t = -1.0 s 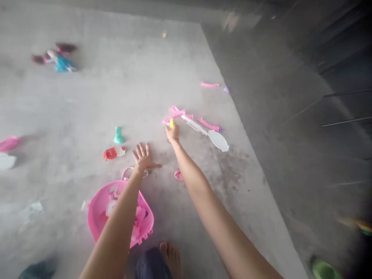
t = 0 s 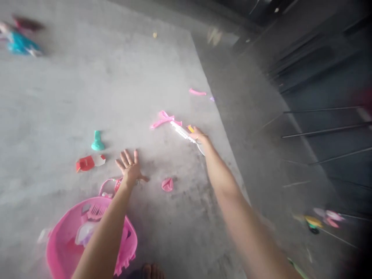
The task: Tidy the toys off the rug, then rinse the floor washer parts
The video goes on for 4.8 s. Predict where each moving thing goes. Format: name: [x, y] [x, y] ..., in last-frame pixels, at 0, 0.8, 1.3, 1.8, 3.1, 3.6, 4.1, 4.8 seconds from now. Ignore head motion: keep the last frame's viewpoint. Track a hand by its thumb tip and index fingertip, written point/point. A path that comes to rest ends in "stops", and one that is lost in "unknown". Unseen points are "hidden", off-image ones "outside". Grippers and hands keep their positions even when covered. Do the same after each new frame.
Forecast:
pink plastic toy case: [90, 240] [90, 240] [90, 240] [90, 240] [96, 243] [100, 230] [100, 228] [96, 236]
small yellow toy stick: [191, 129] hidden hidden hidden [211, 155] [185, 170] [158, 186] [128, 210]
white oval toy mirror: [202, 147] [202, 147] [202, 147] [202, 147] [204, 150] [179, 165] [150, 181] [104, 216]
bunch of pink and white toy parts: [174, 126] [161, 122] [177, 133] [105, 224] [98, 216] stops
right hand: [189, 134]/[190, 127] [165, 126]/[161, 114] [181, 134]/[184, 132] [99, 237]/[111, 233] [198, 169]/[196, 158] unknown

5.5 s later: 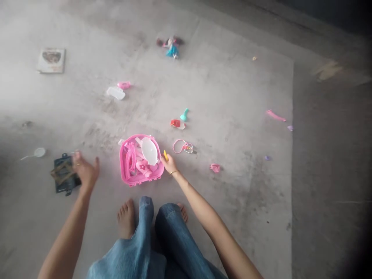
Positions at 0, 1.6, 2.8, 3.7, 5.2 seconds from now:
small yellow toy stick: hidden hidden [168, 146] [166, 147] [194, 167]
small white toy tray: [116, 92] hidden [135, 173] stops
white toy ladle: [37, 153] [37, 153] [37, 153] [37, 153] [186, 174]
left hand: [99, 158]/[81, 152] [118, 144]/[113, 139] [130, 105]/[135, 98] [96, 149]/[94, 142] [178, 187]/[180, 169]

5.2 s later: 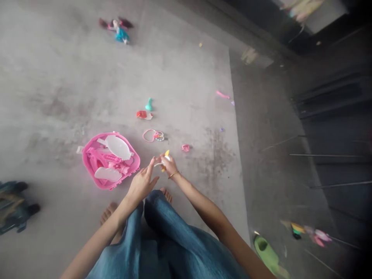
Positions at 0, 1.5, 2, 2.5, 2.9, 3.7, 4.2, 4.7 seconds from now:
small yellow toy stick: [167, 153] [136, 133] [150, 130] [159, 141] [132, 146] outside hidden hidden
small rounded pink toy: [186, 147] [130, 140] [145, 136] [155, 143] [126, 151] hidden hidden hidden
toy bead necklace with pink hoop: [154, 136] [154, 136] [154, 136] [155, 141] [123, 151] hidden hidden hidden
white toy ladle: [163, 162] [150, 140] [156, 143] [164, 147] [151, 149] [41, 168] outside hidden
left hand: [155, 176]/[153, 158] [69, 236]/[67, 217] [36, 248]/[44, 227] [59, 242]/[69, 223] [56, 242]/[68, 222] outside outside outside
right hand: [160, 154]/[161, 156] [132, 147]/[135, 146] [144, 137]/[146, 139] [150, 145]/[153, 146] [128, 156]/[129, 154] outside unknown

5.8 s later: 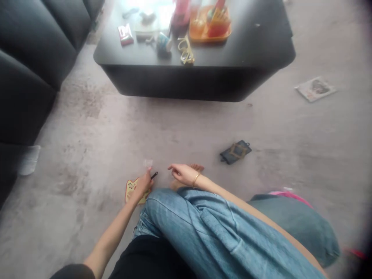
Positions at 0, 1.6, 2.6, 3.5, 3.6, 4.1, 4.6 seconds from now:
dark toy cart: [235, 152] [235, 152] [235, 152] [235, 149] [235, 151] [241, 123] [287, 4]
small pink toy tube: hidden hidden hidden [184, 141] [192, 150] hidden hidden
black toy spatula: [153, 176] [147, 43] hidden [169, 47] stops
right hand: [172, 173]/[167, 169] [148, 49]/[147, 36] [206, 68]/[206, 58] [233, 143]/[248, 145] [231, 144]/[249, 146] [234, 124]/[253, 113] outside/[287, 2]

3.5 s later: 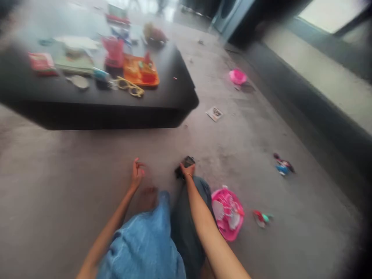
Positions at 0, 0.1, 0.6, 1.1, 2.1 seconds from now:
dark toy cart: [185, 167] [186, 168] [184, 148] [189, 76] [170, 75]
small pink toy tube: [141, 171] [151, 179] hidden hidden [155, 82]
left hand: [143, 167]/[141, 157] [150, 173]/[150, 164] [156, 176]/[158, 166] [158, 114]/[162, 98] [159, 91]/[161, 82]
right hand: [182, 162]/[192, 161] [182, 163]/[193, 161] [179, 150]/[189, 139] [185, 70]/[188, 75] [175, 71]/[173, 71]

